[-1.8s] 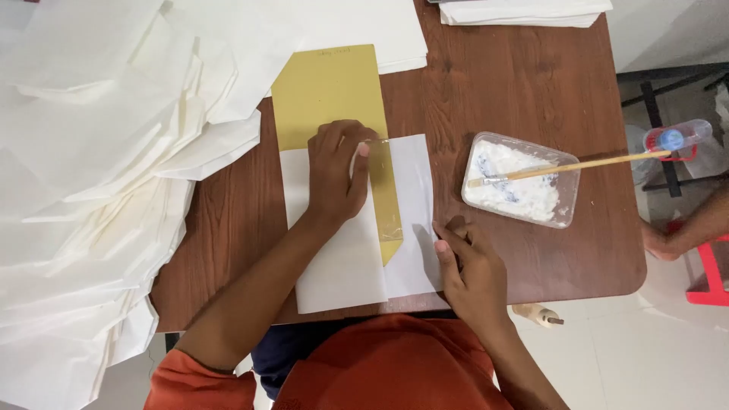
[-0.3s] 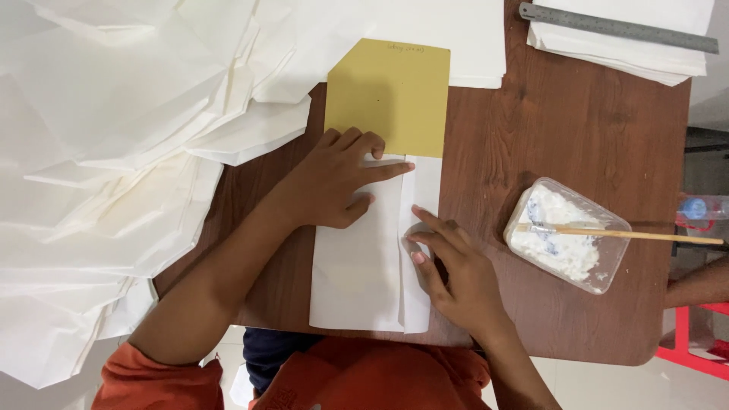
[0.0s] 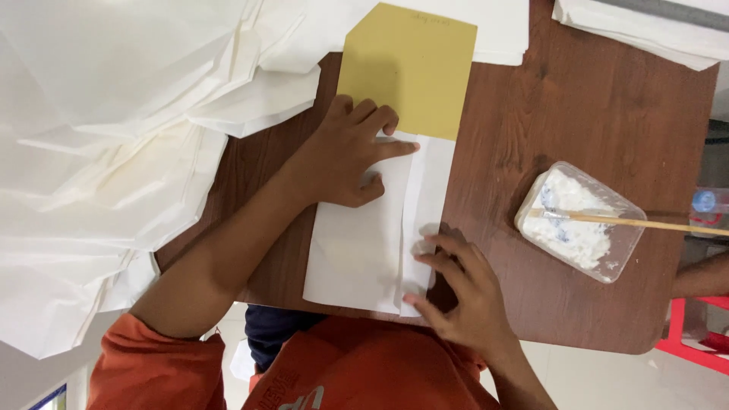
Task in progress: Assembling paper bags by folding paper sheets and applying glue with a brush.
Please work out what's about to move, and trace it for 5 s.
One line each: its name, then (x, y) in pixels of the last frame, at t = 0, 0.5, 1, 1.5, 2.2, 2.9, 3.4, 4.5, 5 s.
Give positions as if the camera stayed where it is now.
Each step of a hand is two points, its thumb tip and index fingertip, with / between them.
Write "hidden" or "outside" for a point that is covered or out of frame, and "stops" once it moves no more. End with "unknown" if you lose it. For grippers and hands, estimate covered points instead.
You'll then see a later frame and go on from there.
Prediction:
white paper bag: (378, 224) (381, 220) (378, 219) (376, 226) (379, 222) (397, 229) (392, 234) (378, 254) (383, 227)
left hand: (375, 175)/(412, 148) (405, 165)/(400, 147) (405, 166)/(414, 137) (394, 160)/(410, 147) (378, 147)/(407, 142) (362, 315)/(391, 259) (336, 279)/(366, 260) (357, 288)/(365, 276) (412, 284)/(366, 275)
right hand: (403, 296)/(419, 258) (395, 306)/(402, 297) (393, 308)/(387, 308) (418, 250)/(414, 225) (363, 387)/(366, 305) (470, 268)/(462, 252) (474, 271)/(464, 261) (410, 274)/(408, 265) (412, 264)/(412, 260)

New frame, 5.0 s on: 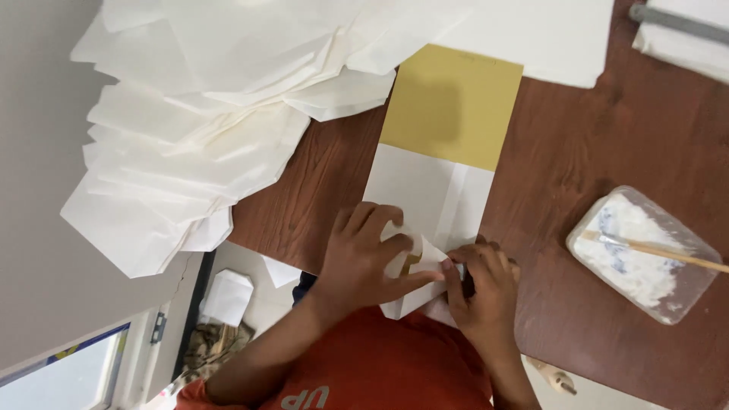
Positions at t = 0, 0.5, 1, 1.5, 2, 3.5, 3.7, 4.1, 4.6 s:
white paper bag: (426, 220) (426, 215) (425, 216) (424, 214) (424, 214) (422, 225) (420, 229) (417, 234) (423, 244)
yellow cardboard template: (451, 106) (451, 106) (451, 106) (451, 106) (451, 106) (451, 106) (451, 106) (451, 106) (462, 123)
left hand: (445, 271)/(403, 256) (440, 240)/(425, 246) (411, 220)/(405, 232) (412, 212)/(411, 217) (409, 202)/(403, 208) (396, 219)/(420, 208) (396, 221)/(419, 207) (393, 225)/(381, 182) (408, 238)/(391, 166)
right hand: (448, 263)/(448, 259) (446, 259)/(446, 259) (438, 259)/(438, 257) (437, 238)/(436, 235) (437, 223)/(442, 228) (382, 350)/(372, 317) (387, 357)/(377, 336) (429, 278)/(427, 260) (435, 293)/(432, 272)

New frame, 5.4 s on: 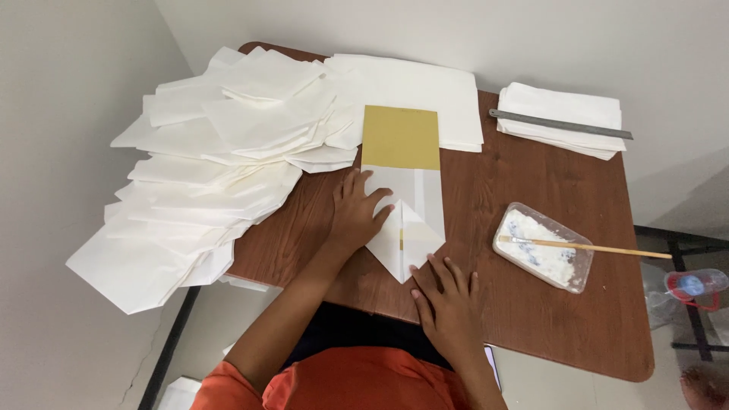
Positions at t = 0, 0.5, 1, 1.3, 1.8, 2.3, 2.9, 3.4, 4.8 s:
white paper bag: (402, 216) (402, 216) (399, 210) (401, 200) (400, 196) (401, 197) (399, 209) (400, 210) (408, 216)
left hand: (390, 205)/(389, 194) (389, 220)/(385, 215) (379, 213)/(377, 211) (380, 210)/(379, 211) (380, 209)/(383, 210) (374, 211)/(374, 212) (388, 236)/(375, 220) (389, 237)/(376, 221) (379, 234)/(393, 215)
right hand: (416, 294)/(411, 267) (425, 251)/(421, 246) (414, 219)/(414, 214) (416, 211)/(410, 207) (410, 211)/(407, 213) (409, 218)/(405, 224) (411, 221)/(416, 203) (403, 228)/(413, 199) (408, 296)/(408, 279)

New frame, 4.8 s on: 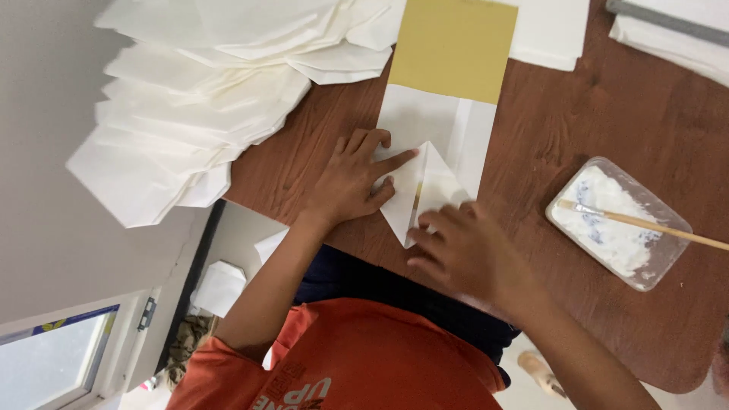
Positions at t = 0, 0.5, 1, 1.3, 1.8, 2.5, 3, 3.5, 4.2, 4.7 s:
white paper bag: (431, 159) (426, 148) (433, 153) (435, 155) (445, 157) stops
left hand: (390, 178)/(412, 156) (386, 174)/(417, 138) (391, 182)/(391, 188) (394, 189)/(403, 188) (404, 194)/(412, 190) (407, 188)/(406, 192) (422, 188)/(416, 184) (425, 189)/(422, 182) (428, 181)/(425, 183) (429, 177)/(426, 179)
right hand: (409, 260)/(415, 239) (407, 221)/(414, 237) (411, 251)/(428, 221) (442, 212)/(445, 214) (429, 216)/(433, 212) (453, 210)/(457, 210) (450, 202)/(452, 199) (447, 202)/(447, 205) (445, 197)/(450, 197) (443, 196)/(450, 198)

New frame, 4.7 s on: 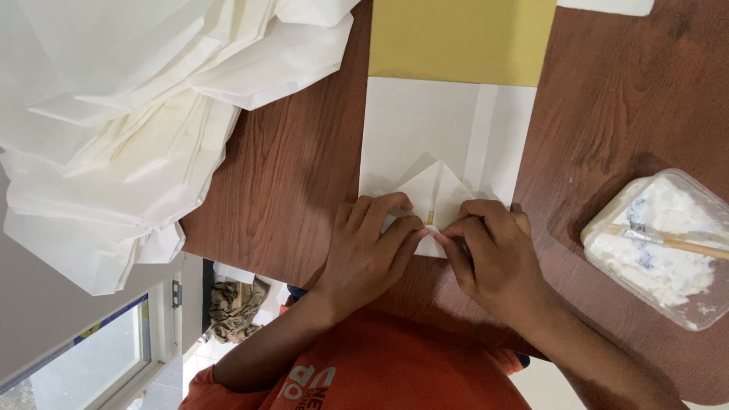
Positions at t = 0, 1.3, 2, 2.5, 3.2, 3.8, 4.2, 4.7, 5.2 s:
white paper bag: (443, 171) (445, 185) (452, 195) (461, 186) (456, 183) (473, 182) stops
long wooden glue brush: (677, 243) (677, 243) (677, 243) (677, 243) outside outside (722, 358) (709, 346) (725, 333)
clear plastic glue tub: (663, 248) (663, 248) (663, 248) (663, 248) (717, 266) (703, 274) (685, 275) (661, 270) (657, 259)
left hand: (422, 223)/(418, 226) (411, 214)/(418, 189) (466, 174)/(452, 169) (464, 164)/(457, 158) (455, 166)/(470, 110) (467, 168)/(484, 105) stops
right hand: (443, 231)/(452, 236) (420, 322)/(434, 296) (463, 350)/(470, 332) outside outside outside outside outside outside

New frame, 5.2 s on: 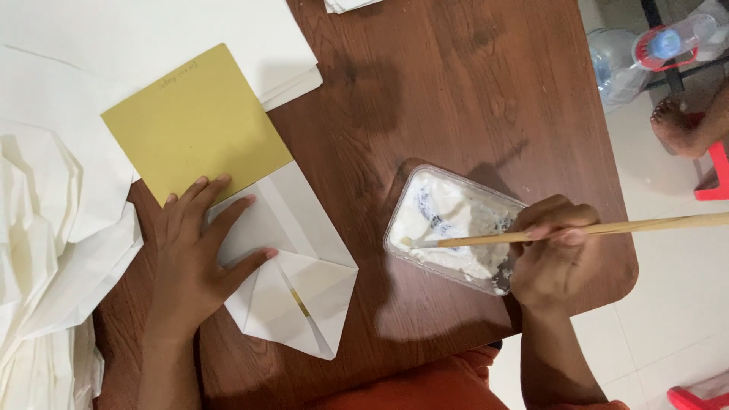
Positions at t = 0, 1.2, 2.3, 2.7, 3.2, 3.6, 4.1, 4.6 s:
white paper bag: (285, 257) (271, 261) stops
long wooden glue brush: (569, 232) (438, 260) (440, 257) (414, 291) (443, 241) (460, 231) (452, 215) (478, 228)
left hand: (270, 252)/(248, 201) (260, 247)/(251, 259) (256, 247)/(253, 260) (254, 247)/(247, 263) (253, 247)/(252, 261) (257, 247)/(250, 261) stops
right hand: (572, 229)/(535, 232) (392, 317)/(395, 294) (356, 307)/(358, 299) (361, 340)/(354, 332) (375, 288)/(380, 276) (379, 277)/(386, 261) (369, 272)/(381, 248) (411, 271)/(420, 257)

